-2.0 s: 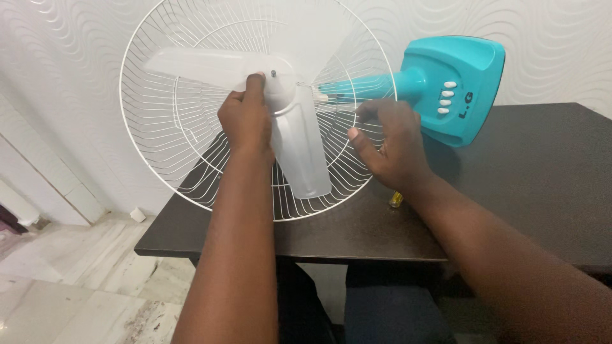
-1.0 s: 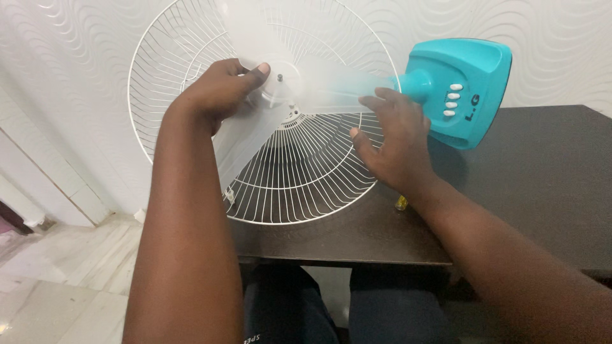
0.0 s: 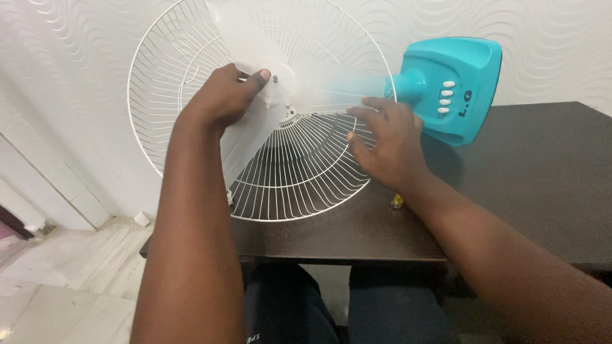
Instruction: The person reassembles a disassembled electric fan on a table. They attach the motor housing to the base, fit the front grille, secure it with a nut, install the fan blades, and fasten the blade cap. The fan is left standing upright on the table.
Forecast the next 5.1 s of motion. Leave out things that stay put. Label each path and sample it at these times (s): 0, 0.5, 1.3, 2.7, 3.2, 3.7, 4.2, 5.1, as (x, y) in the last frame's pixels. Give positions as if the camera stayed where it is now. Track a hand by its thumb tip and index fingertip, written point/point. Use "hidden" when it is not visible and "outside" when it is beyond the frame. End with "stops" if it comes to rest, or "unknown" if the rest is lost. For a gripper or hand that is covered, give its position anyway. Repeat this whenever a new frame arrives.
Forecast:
round white blade cap: hidden hidden outside outside outside (558, 158) (518, 165) (365, 146)
left hand: (267, 74)/(255, 80) (267, 73)/(242, 54) (388, 129)/(380, 127) (526, 160)/(523, 152) (522, 162)/(525, 156) (519, 161)/(516, 150) (503, 187)/(498, 173) (362, 146)/(364, 128)
right hand: (351, 139)/(352, 112) (355, 134)/(359, 113) (395, 126)/(397, 118) (543, 161)/(577, 157) (570, 152)/outside (540, 169)/(557, 153) (512, 178)/(517, 158) (361, 145)/(370, 127)

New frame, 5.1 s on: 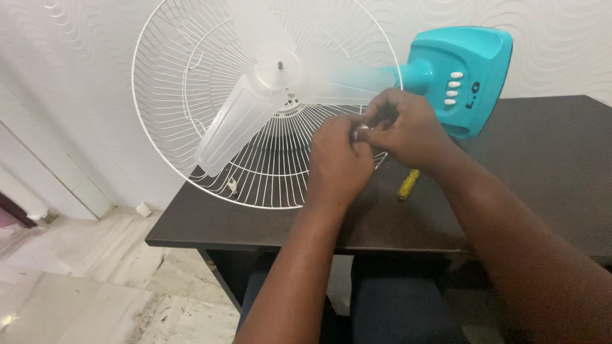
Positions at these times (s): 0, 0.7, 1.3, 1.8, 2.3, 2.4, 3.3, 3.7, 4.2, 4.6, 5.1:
round white blade cap: (361, 132) (307, 132) (307, 122) (294, 77) (257, 58) stops
left hand: (359, 136)/(361, 119) (312, 140)/(308, 120) (318, 142)/(311, 117) (305, 103)/(299, 79) (274, 74)/(254, 51) (273, 76)/(253, 55) (271, 82)/(249, 56) (270, 73)/(256, 53) (271, 71)/(263, 53) (281, 69)/(254, 53) (278, 73)/(255, 65)
right hand: (358, 136)/(367, 119) (311, 143)/(326, 127) (317, 135)/(328, 115) (301, 91)/(313, 73) (269, 63)/(280, 43) (269, 62)/(278, 43) (273, 70)/(281, 53) (278, 69)/(277, 55) (283, 65)/(281, 49) (284, 68)/(281, 45) (293, 65)/(289, 46)

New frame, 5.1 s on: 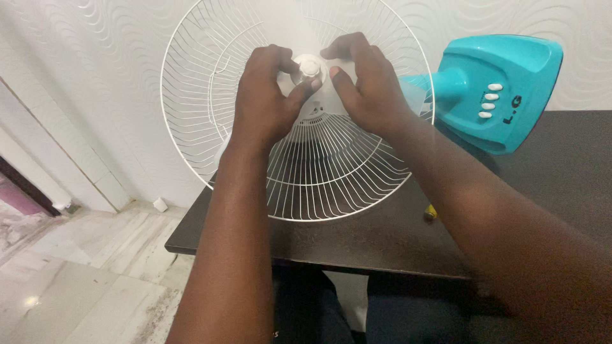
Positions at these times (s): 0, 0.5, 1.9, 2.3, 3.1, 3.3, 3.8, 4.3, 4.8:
translucent three-blade fan propeller: (302, 83) (302, 83) (327, 79) (328, 78) (329, 81) (330, 80) (328, 79) (330, 78) (314, 83)
left hand: (318, 81)/(295, 72) (323, 78)/(299, 62) (319, 74)/(302, 60) (320, 81)/(303, 55) (326, 78)/(299, 60) (322, 75)/(298, 52) (321, 82)/(299, 58) (323, 81)/(294, 68) (325, 90)/(292, 93)
right hand: (334, 73)/(332, 53) (324, 81)/(332, 53) (330, 90)/(329, 56) stops

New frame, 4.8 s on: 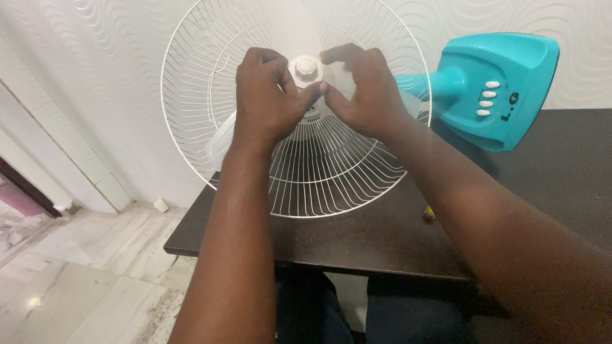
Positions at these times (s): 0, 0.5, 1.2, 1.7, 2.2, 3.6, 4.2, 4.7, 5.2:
left hand: (321, 90)/(288, 93) (317, 90)/(290, 71) (314, 110)/(287, 70) (315, 107)/(289, 56) (315, 108)/(291, 79) (319, 106)/(297, 74) (322, 93)/(295, 66) (327, 92)/(295, 69) (325, 97)/(295, 75)
right hand: (325, 89)/(326, 57) (327, 90)/(326, 58) (335, 62)/(332, 56) (322, 83)/(335, 62) (332, 74)/(334, 58) (324, 75)/(336, 65) (326, 72)/(334, 68) (325, 70)/(336, 71) (322, 65)/(341, 74)

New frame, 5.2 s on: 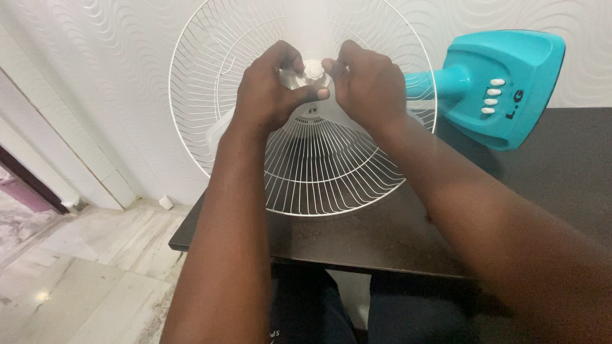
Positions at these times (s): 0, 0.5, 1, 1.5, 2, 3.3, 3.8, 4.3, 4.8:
left hand: (329, 95)/(299, 73) (326, 86)/(299, 74) (325, 94)/(301, 65) (326, 94)/(302, 73) (327, 93)/(302, 70) (328, 91)/(304, 81) (324, 88)/(295, 79) (272, 87)/(269, 85) (212, 105)/(207, 95)
right hand: (327, 61)/(345, 71) (330, 63)/(344, 67) (329, 75)/(344, 68) (332, 69)/(346, 71) (331, 79)/(343, 69) (333, 63)/(351, 72) (338, 75)/(344, 70) (342, 93)/(354, 71) (325, 119)/(324, 128)

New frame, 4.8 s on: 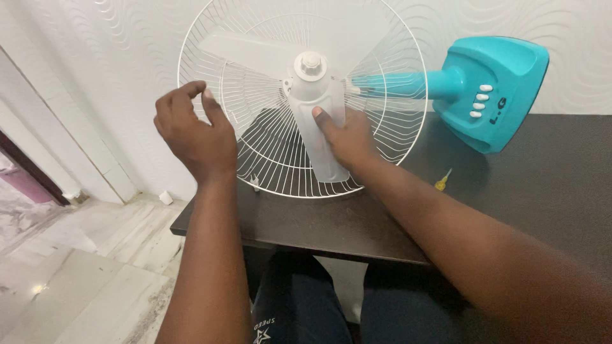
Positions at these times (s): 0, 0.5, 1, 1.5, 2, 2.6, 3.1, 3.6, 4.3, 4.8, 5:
small white plastic clip: (254, 182) (254, 182) (254, 175) (246, 172) (210, 157) (262, 136) (311, 117) (313, 103) (377, 90) (383, 87) (382, 86)
left hand: (208, 97)/(203, 88) (187, 129)/(233, 149) (202, 117)/(242, 156) (189, 123)/(230, 153) (185, 135)/(201, 147) (266, 98)/(263, 92) (302, 111)/(299, 107) (304, 109)/(301, 104) (300, 109)/(292, 90) (347, 126)/(287, 83) (345, 123)/(290, 80)
right hand: (316, 113)/(316, 123) (309, 112)/(313, 121) (310, 111)/(313, 118) (310, 111)/(312, 120) (310, 110)/(312, 119) (330, 96)/(328, 100) (321, 116)/(344, 82) (313, 113)/(319, 109) (369, 91)/(365, 100) (374, 89)/(372, 97) (374, 86)/(373, 96)

